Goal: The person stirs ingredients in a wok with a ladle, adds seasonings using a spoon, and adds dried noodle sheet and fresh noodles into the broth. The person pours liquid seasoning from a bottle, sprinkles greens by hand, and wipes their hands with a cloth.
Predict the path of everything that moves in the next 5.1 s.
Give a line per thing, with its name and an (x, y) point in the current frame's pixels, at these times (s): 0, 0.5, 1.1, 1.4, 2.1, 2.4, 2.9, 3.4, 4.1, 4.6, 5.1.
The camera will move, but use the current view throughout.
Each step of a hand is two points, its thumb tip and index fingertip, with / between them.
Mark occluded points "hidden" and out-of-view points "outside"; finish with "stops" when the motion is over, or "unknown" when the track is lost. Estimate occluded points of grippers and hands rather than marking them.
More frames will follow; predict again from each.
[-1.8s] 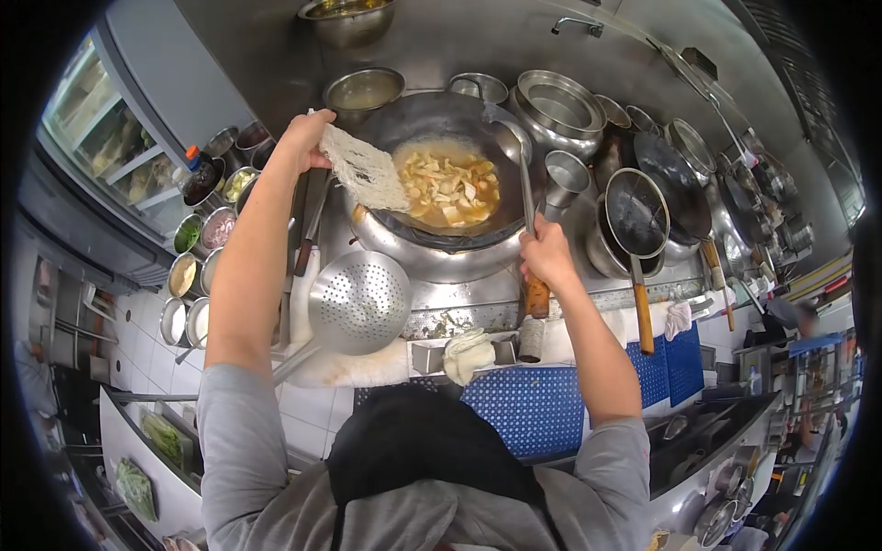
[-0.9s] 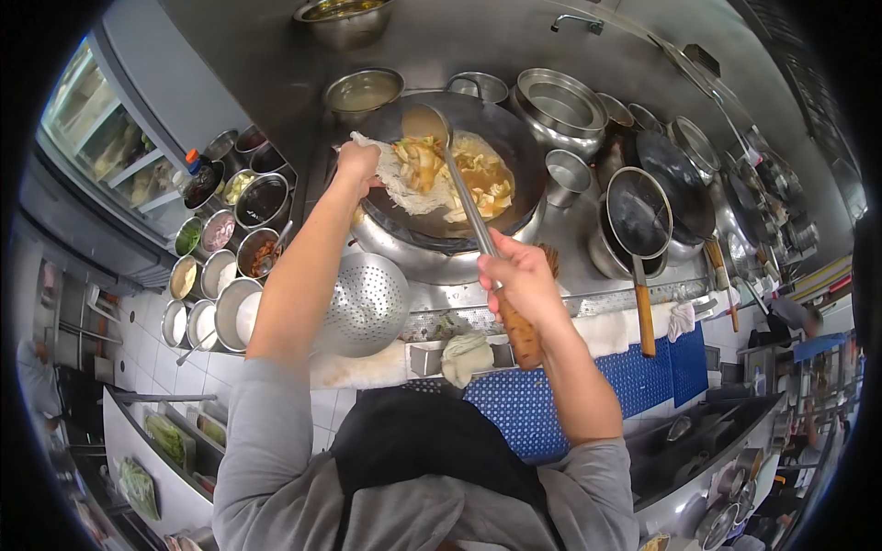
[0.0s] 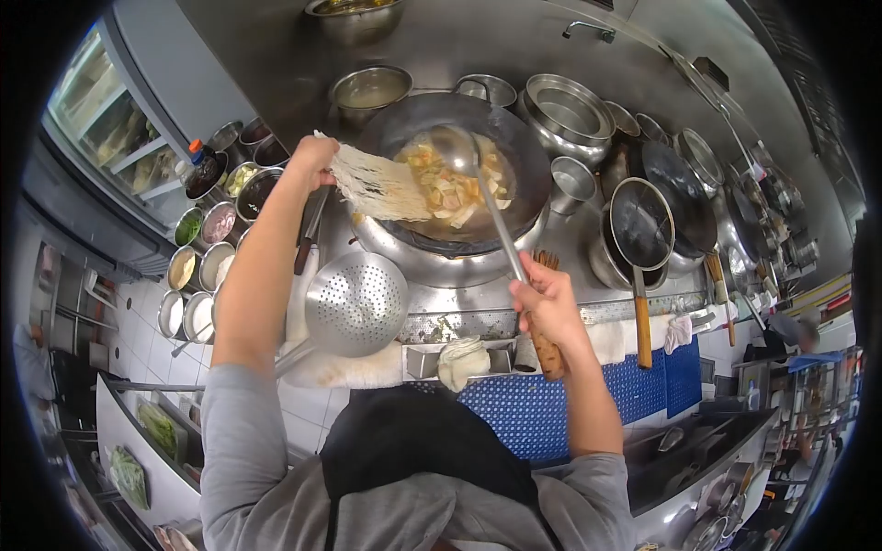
long steel ladle with wooden handle: (498, 227) (507, 209) (515, 216) (463, 236) (488, 245) (517, 237) (496, 212) (481, 233) (485, 238) (475, 240) (495, 246)
dried white noodle sheet: (378, 183) (405, 176) (359, 175) (360, 185) (421, 200) (445, 173) (373, 175) (427, 192) (439, 202) (436, 210) (424, 211)
left hand: (336, 145)/(340, 150) (362, 139)/(366, 145) (337, 123)/(342, 125) (343, 126)/(348, 130) (399, 168)/(397, 167) (394, 142)/(398, 146) (323, 133)/(329, 139) (377, 158)/(376, 160) (383, 177)/(378, 166) (396, 184)/(397, 181) (400, 172)/(401, 169)
right hand: (512, 285)/(517, 253) (511, 253)/(522, 219) (509, 250)/(507, 241) (482, 237)/(477, 247) (502, 286)/(502, 266) (518, 287)/(525, 259) (534, 265)/(525, 228) (486, 281)/(495, 252) (496, 287)/(503, 261) (490, 289)/(496, 260) (513, 306)/(520, 275)

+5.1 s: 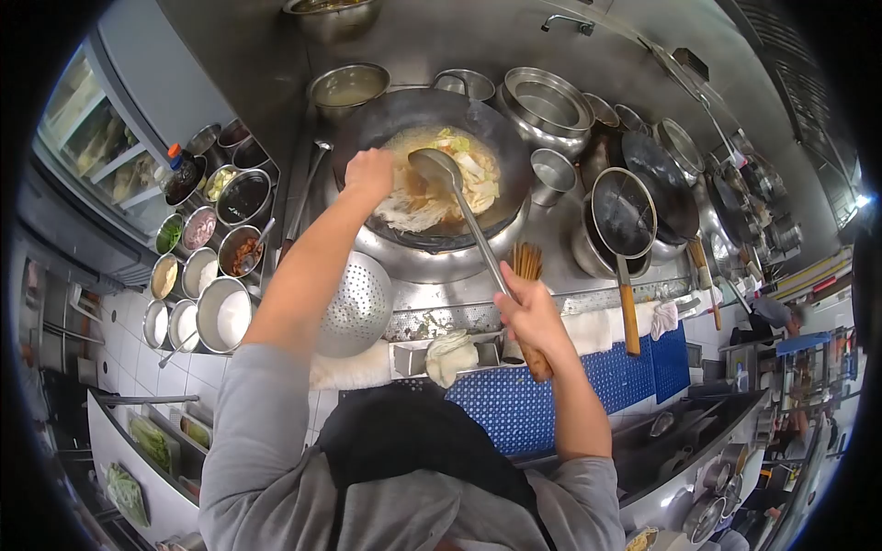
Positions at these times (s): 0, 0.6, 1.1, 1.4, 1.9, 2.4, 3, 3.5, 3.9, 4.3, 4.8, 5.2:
long steel ladle with wooden handle: (478, 240) (481, 250) (490, 211) (490, 215) (486, 237) (501, 241) (495, 229) (453, 192) (463, 201) (470, 234) (478, 229) (455, 168)
dried white noodle sheet: (409, 205) (420, 200) (420, 205) (419, 208) (413, 212) (386, 214) stops
left hand: (380, 169)/(381, 166) (382, 182)/(376, 172) (393, 205)/(376, 191) (389, 202)/(381, 189) (397, 200)/(383, 185) (395, 203)/(385, 190) (450, 243)/(449, 235) (448, 246)/(445, 237) (441, 265)/(444, 246) (436, 279)/(440, 256) (437, 285)/(436, 265) (433, 286)/(433, 267)
right hand: (499, 298)/(505, 267) (491, 306)/(498, 275) (491, 254)/(501, 231) (492, 258)/(503, 232) (485, 293)/(499, 258) (515, 304)/(521, 267) (508, 290)/(516, 257) (475, 234)/(474, 202) (490, 254)/(486, 218) (487, 288)/(491, 252) (474, 275)/(490, 248) (465, 205)/(465, 183)

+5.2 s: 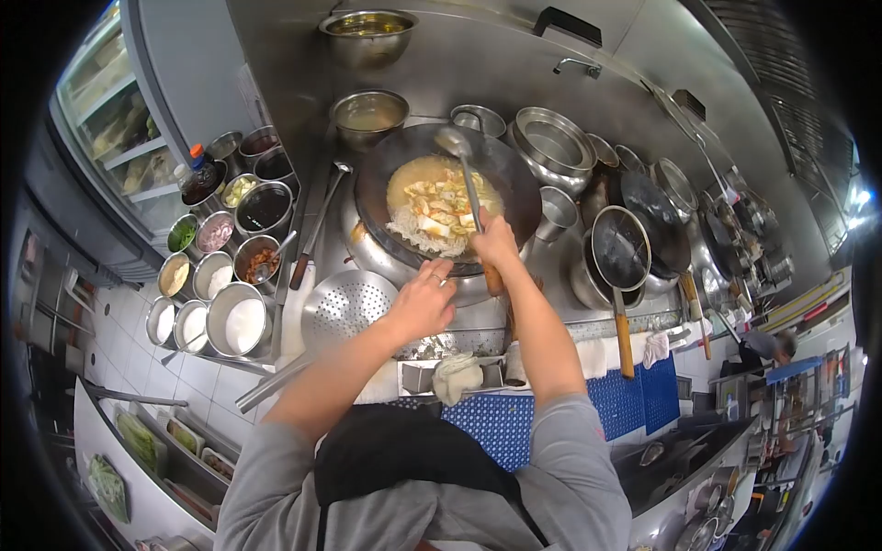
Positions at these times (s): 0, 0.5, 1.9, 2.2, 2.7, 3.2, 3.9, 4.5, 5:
long steel ladle with wooden handle: (473, 200) (483, 230) (485, 237) (478, 263) (466, 210) (500, 259) (502, 270) (457, 247) (468, 247)
right hand: (480, 235)/(480, 214) (490, 270)/(495, 240) (493, 281)/(502, 252) (497, 307)/(497, 275) (478, 247)/(481, 220) (518, 317)/(522, 281) (515, 324)/(519, 292) (483, 293)/(478, 261) (480, 294)/(485, 265)

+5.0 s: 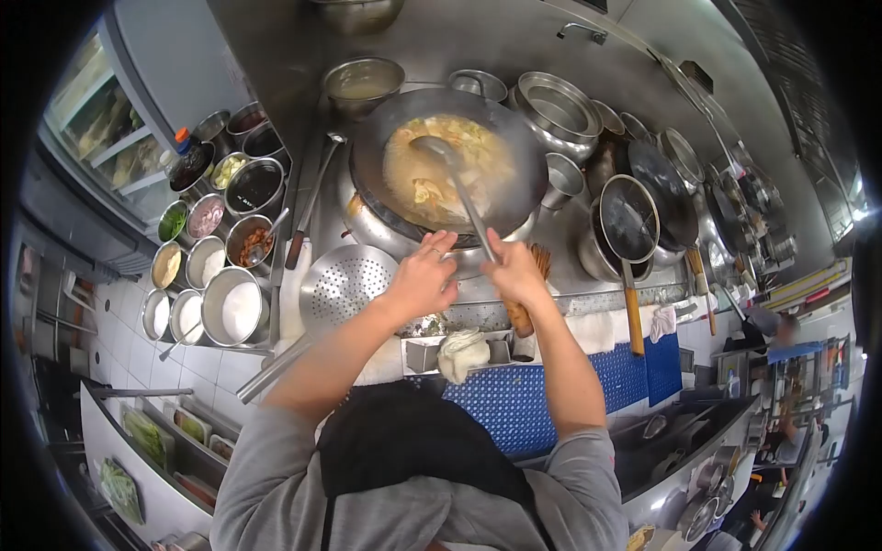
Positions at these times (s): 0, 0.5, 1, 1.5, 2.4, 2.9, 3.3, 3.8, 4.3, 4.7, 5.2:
long steel ladle with wooden handle: (473, 218) (474, 213) (485, 225) (485, 229) (473, 218) (511, 242) (509, 260) (531, 239) (504, 250) (506, 240) (498, 208)
left hand: (451, 283)/(448, 271) (452, 284)/(449, 269) (453, 283)/(450, 269) (453, 283)/(451, 268) (453, 284)/(449, 271) (452, 285)/(449, 271) (442, 317)/(432, 315) (448, 285)/(455, 240) (467, 244)/(456, 243) stops
right hand: (487, 268)/(491, 236) (475, 256)/(483, 230) (487, 272)/(498, 243) (496, 276)/(502, 242) (483, 266)/(487, 234) (526, 296)/(533, 260) (535, 336)/(536, 292) (538, 304)/(547, 271) (519, 300)/(523, 266) (519, 287)/(524, 250) (512, 252)/(515, 218)

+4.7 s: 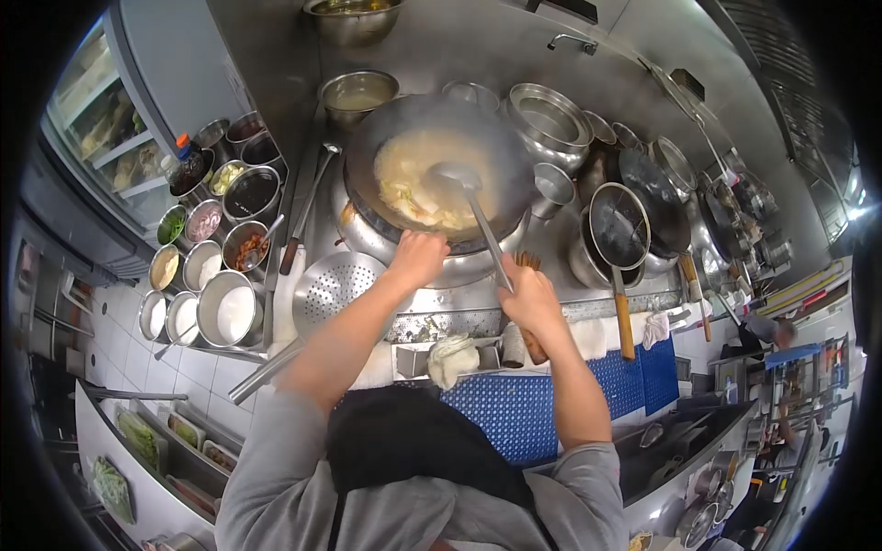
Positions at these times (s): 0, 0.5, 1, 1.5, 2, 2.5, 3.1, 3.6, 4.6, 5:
long steel ladle with wooden handle: (492, 245) (484, 215) (479, 222) (504, 254) (522, 253) (504, 220) (467, 217) (495, 249) (559, 283) (548, 331)
left hand: (448, 248)/(440, 248) (450, 246)/(440, 251) (456, 247)/(445, 249) (448, 275)/(452, 241) (448, 280)/(452, 249) (444, 285)/(448, 258) (435, 288)/(441, 266) (447, 267)/(444, 244) (459, 249)/(444, 252) (461, 248)/(446, 250)
right hand: (505, 291)/(511, 255) (499, 257)/(502, 224) (491, 262)/(497, 229) (520, 304)/(525, 267) (540, 310)/(543, 277) (519, 270)/(521, 240) (490, 271)/(488, 237) (504, 298)/(515, 264) (535, 358)/(558, 334) (528, 382)/(548, 362)

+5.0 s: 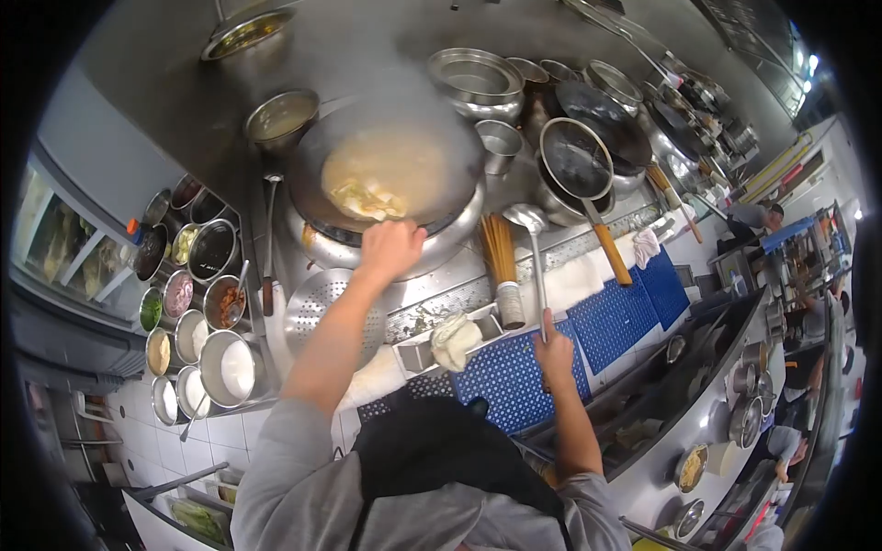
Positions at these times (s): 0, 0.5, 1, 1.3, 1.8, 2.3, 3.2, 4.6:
long steel ladle with wooden handle: (539, 282) (546, 301) (546, 301) (546, 301) (546, 301) (541, 285) (554, 272) (596, 323)
small steel noodle bowl: (690, 467) (690, 467) (691, 464) (673, 427) (622, 388) (391, 187) (340, 106) (715, 491)
left hand: (424, 231)/(410, 238) (502, 274)/(498, 254) (614, 373)/(615, 367) (647, 388)/(642, 385) (599, 372)/(592, 372) (345, 212)/(345, 214) (322, 138)/(322, 135) (588, 351)/(585, 348)
right hand: (535, 338)/(548, 312) (672, 411)/(668, 408) (676, 475)/(678, 479) (670, 453)/(673, 440) (646, 399)/(633, 394) (537, 348)/(539, 341) (546, 360)/(549, 354) (699, 500)/(695, 513)

